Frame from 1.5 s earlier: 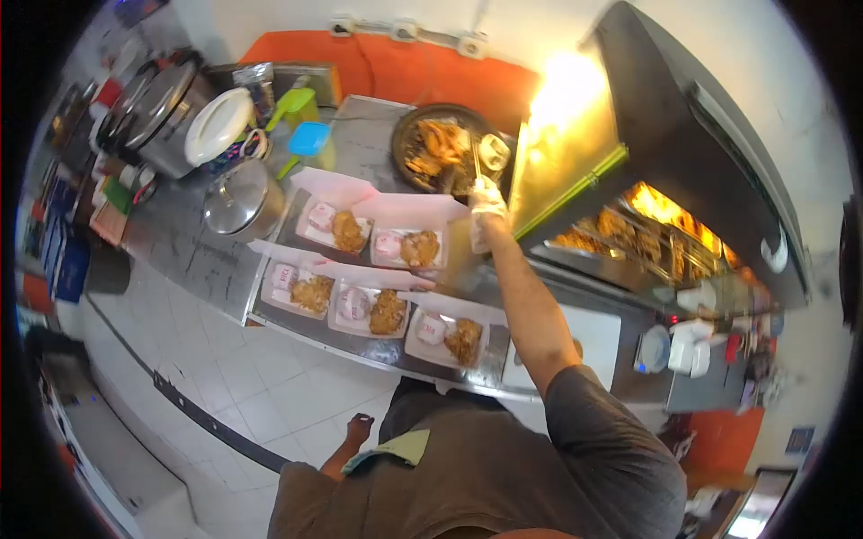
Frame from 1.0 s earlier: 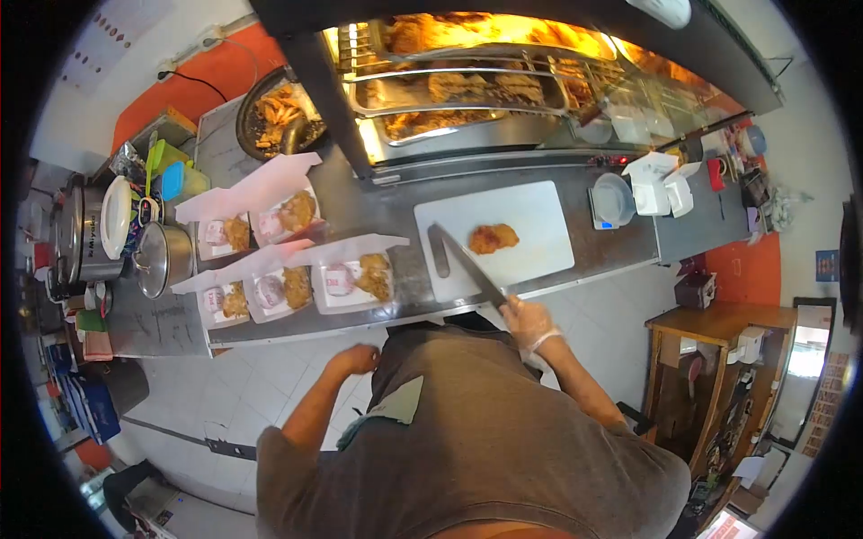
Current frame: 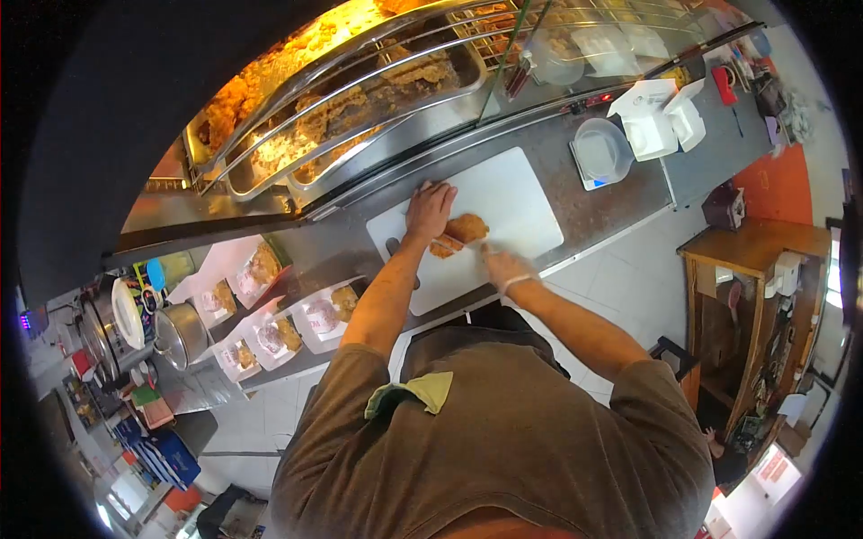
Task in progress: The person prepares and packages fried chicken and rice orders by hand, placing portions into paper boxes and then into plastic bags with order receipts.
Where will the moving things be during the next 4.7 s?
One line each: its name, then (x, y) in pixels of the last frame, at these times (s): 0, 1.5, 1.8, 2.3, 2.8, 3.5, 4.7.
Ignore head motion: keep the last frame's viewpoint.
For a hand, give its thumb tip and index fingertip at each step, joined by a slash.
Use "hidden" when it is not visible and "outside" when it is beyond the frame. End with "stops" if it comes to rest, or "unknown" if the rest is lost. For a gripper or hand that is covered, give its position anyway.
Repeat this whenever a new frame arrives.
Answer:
white-handled kitchen knife: (471, 249) (485, 235) (479, 240) (501, 206) (504, 193) stops
oval fried chicken fillet: (460, 233) (460, 233) (460, 233) (460, 233) (434, 228) (653, 141) (652, 138)
left hand: (455, 191)/(451, 194) (493, 172)/(485, 178) (482, 177)/(476, 182) (451, 186)/(447, 194) (387, 277)/(389, 284) (457, 277)/(459, 286) (398, 327)/(399, 323)
right hand: (494, 267)/(492, 258) (512, 263)/(509, 238) (506, 262)/(504, 253) (531, 231)/(530, 216) (413, 240)/(425, 216) (645, 133)/(650, 129) outside

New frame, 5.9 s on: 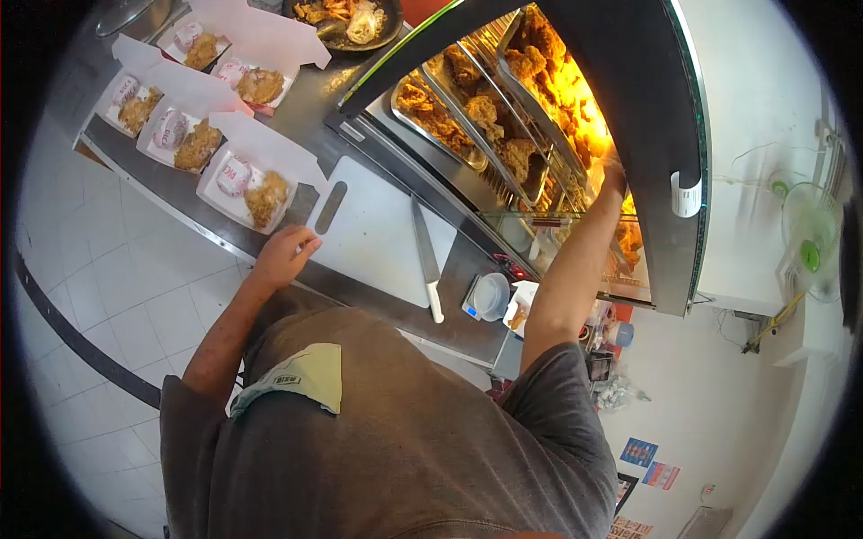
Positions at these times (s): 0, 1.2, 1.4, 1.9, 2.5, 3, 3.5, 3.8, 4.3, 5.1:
white-handled kitchen knife: (427, 260) (427, 260) (427, 260) (427, 260) (425, 251) (392, 261) (388, 258) (385, 249) (397, 252) (396, 237)
irregular fried chicken fillet: hidden hidden hidden (504, 174) (405, 233) stops
left hand: (317, 244)/(313, 243) (288, 257)/(284, 257) (294, 251)/(291, 250) (341, 257)/(335, 256) (335, 260)/(326, 261) (401, 219)/(396, 214) (395, 218)/(391, 210) (395, 208)/(391, 202) (411, 214)/(403, 211) (406, 198)/(400, 194)
right hand: (632, 126)/(630, 127) (624, 81)/(622, 81) (642, 103)/(634, 96) (518, 180)/(524, 176) (431, 274)/(438, 270) (407, 283)/(406, 280) (399, 279)/(398, 271) (403, 274)/(400, 268) (405, 271)/(406, 274) (407, 262)/(406, 257)

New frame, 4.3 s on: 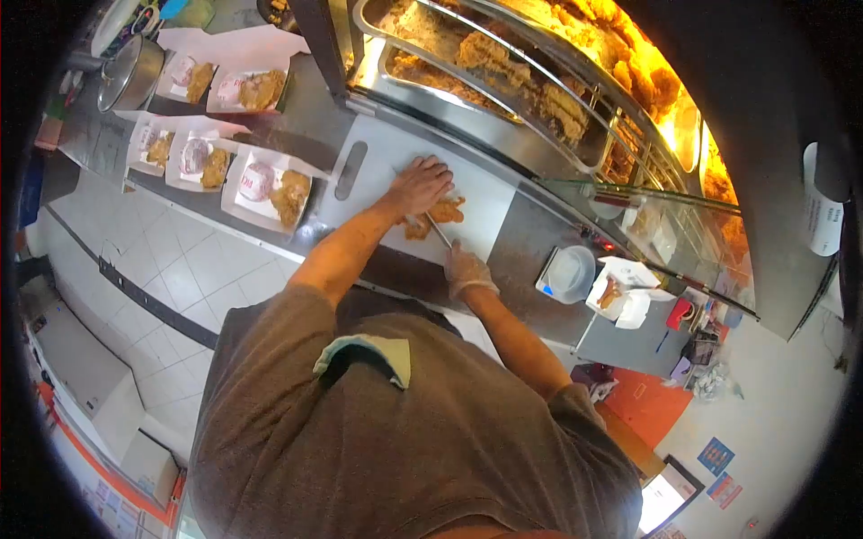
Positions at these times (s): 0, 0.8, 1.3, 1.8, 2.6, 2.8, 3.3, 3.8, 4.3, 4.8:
white-handled kitchen knife: (440, 232) (434, 217) (445, 220) (441, 211) (455, 210) (457, 214) (461, 206) (449, 202) (484, 197) (484, 197)
irregular fried chicken fillet: (433, 216) (433, 216) (433, 216) (433, 216) (433, 216) (433, 216) (433, 216) (433, 216) (400, 216) (388, 209)
left hand: (451, 187)/(444, 183) (444, 168)/(440, 163) (454, 169)/(451, 166) (459, 174)/(452, 173) (467, 180)/(458, 178) (470, 183)/(465, 181) (475, 182)/(468, 179) (389, 188)/(380, 195) (316, 247)/(312, 256) (303, 236)/(301, 245)
right hand: (451, 252)/(457, 254) (450, 245)/(452, 236) (458, 250)/(464, 239) (452, 233)/(458, 232) (465, 231)/(472, 227) (475, 238)/(479, 236) (475, 229)/(481, 227) (470, 240)/(478, 236) (398, 215)/(442, 191) (382, 211)/(398, 194)

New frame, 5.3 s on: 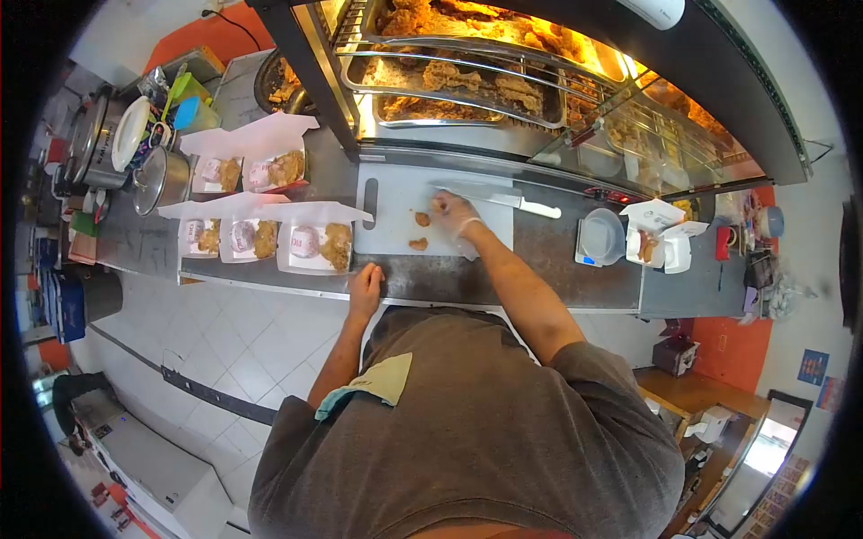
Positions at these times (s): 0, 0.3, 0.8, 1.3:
irregular fried chicken fillet: (438, 206) (416, 215) (458, 224) (694, 259)
left hand: (379, 267)/(379, 279) (379, 282)/(380, 292) (379, 273)/(379, 289) (414, 301)/(410, 315)
right hand: (432, 208)/(436, 200) (411, 226)/(415, 214) (446, 229)/(451, 227) (692, 250)/(690, 254)

